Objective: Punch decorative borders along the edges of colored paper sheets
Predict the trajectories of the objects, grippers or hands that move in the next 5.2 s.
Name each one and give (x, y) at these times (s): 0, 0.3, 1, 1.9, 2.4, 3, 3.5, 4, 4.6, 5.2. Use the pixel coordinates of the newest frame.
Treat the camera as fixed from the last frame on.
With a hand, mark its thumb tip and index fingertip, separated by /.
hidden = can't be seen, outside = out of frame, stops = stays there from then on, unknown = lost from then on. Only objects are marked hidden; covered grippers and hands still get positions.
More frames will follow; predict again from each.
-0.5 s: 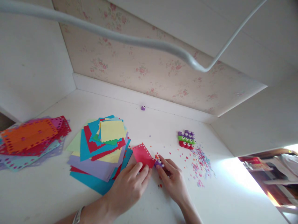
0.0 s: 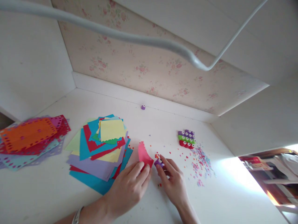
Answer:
red paper sheet: (144, 155) (143, 154) (144, 165) (148, 162) (148, 163) (150, 170) (153, 178) (153, 179) stops
purple craft punch: (158, 163) (158, 162) (165, 158) (163, 159) (162, 160) (159, 162) (159, 162) (157, 162) (157, 162) (166, 165)
left hand: (146, 180)/(152, 170) (146, 177)/(154, 168) (137, 159)/(138, 144) (147, 160)/(143, 165) (147, 161)/(144, 164) (150, 172)/(145, 155) (149, 185)/(152, 174) (150, 188)/(152, 176) (150, 190)/(153, 177) (150, 191)/(153, 178)
right hand: (159, 166)/(158, 155) (160, 165)/(158, 156) (168, 161)/(165, 155) (165, 165)/(162, 158) (164, 165)/(161, 158) (162, 166)/(159, 158) (165, 160)/(161, 156) (160, 159)/(155, 159) (157, 159)/(153, 159) (168, 161)/(164, 163)

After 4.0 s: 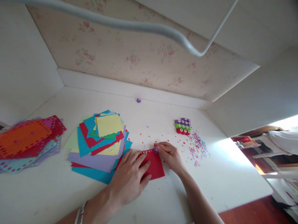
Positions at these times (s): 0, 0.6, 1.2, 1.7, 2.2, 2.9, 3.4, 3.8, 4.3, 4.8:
red paper sheet: (153, 165) (153, 167) (153, 167) (153, 164) (152, 162) (152, 162) (151, 162) (150, 161) (146, 163) (144, 161)
purple craft punch: (156, 150) (156, 150) (164, 151) (170, 155) (167, 145) (183, 118) hidden hidden hidden hidden
purple craft punch: (139, 100) (139, 100) (139, 100) (139, 100) (139, 100) (139, 100) (139, 100) (138, 99) (147, 108) (148, 106)
left hand: (150, 173)/(152, 163) (151, 174)/(153, 163) (151, 176)/(153, 165) (148, 172)/(152, 162) (146, 167)/(149, 157) (145, 167)/(149, 156) (145, 167)/(148, 156) (142, 166)/(147, 151) (138, 167)/(145, 149) (136, 165)/(146, 148)
right hand: (158, 147)/(154, 147) (156, 147)/(152, 148) (166, 148)/(162, 151) (173, 154)/(168, 151) (172, 144)/(167, 142) (185, 117)/(180, 117) (175, 112)/(170, 109) (139, 104)/(137, 99) (145, 108)/(144, 104) (148, 107)/(147, 103)

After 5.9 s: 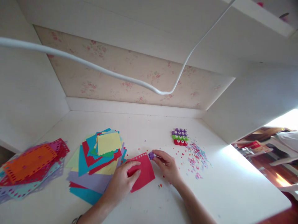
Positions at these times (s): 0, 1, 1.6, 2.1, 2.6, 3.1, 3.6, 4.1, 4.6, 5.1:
right hand: (155, 158)/(152, 152) (154, 160)/(151, 155) (153, 160)/(150, 156) (154, 160)/(149, 157) (154, 160)/(149, 157) (154, 161)/(149, 157) (154, 160)/(149, 157) (153, 160)/(149, 157) (153, 161)/(149, 157) (154, 159)/(153, 155)

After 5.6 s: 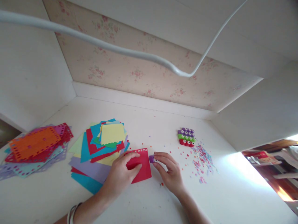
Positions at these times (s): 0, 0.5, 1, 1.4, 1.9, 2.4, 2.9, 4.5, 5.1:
red paper sheet: (141, 165) (141, 165) (143, 171) (145, 172) (144, 174) (143, 173) (144, 173) (151, 167) (151, 167)
purple craft punch: (152, 159) (151, 160) (149, 160) (149, 160) (147, 159) (148, 159) (147, 159) (181, 128) hidden
left hand: (139, 162)/(140, 155) (140, 163)/(140, 155) (143, 169)/(145, 157) (145, 178)/(144, 167) (148, 186)/(146, 170) (148, 186)/(146, 170) (149, 185)/(147, 171) (143, 180)/(150, 173) (141, 180)/(151, 181)
right hand: (156, 163)/(154, 159) (155, 164)/(152, 159) (154, 164)/(149, 160) (154, 164)/(148, 160) (153, 163)/(148, 159) (153, 164)/(148, 159) (151, 159)/(146, 164) (183, 127)/(181, 128) (183, 151)/(184, 158)

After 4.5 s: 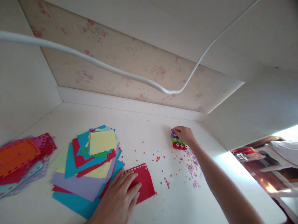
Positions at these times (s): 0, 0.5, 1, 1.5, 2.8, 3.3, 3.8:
left hand: (135, 192)/(142, 184) (131, 193)/(143, 193) (135, 190)/(140, 198) (133, 196)/(136, 206) outside unknown
right hand: (176, 130)/(173, 132) (174, 159)/(175, 166) unknown

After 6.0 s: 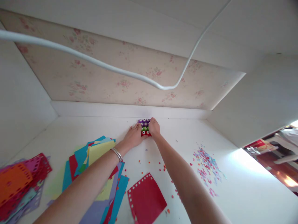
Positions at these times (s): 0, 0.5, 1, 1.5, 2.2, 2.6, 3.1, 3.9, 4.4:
red paper sheet: (147, 200) (147, 200) (145, 195) (143, 197) (158, 203) (158, 194) (155, 177) (157, 177) (158, 184)
red craft punch: hidden (140, 132) (140, 132) (140, 132) (140, 132) (140, 132) (140, 132) (137, 150) (141, 180)
left hand: (147, 135)/(142, 124) (137, 136)/(134, 123) (117, 207)/(123, 201) (121, 204)/(125, 199) (121, 203)/(124, 197) (121, 201)/(124, 197) (137, 140)/(139, 135) (140, 152)/(140, 151) (140, 184)/(145, 178)
right hand: (153, 118)/(149, 122) (155, 123)/(153, 120) (165, 185)/(158, 188) (152, 191)/(144, 186) (154, 193)/(149, 186) (159, 191)/(155, 180) (160, 175)/(159, 163) (166, 169)/(165, 166) (164, 173)/(161, 171)

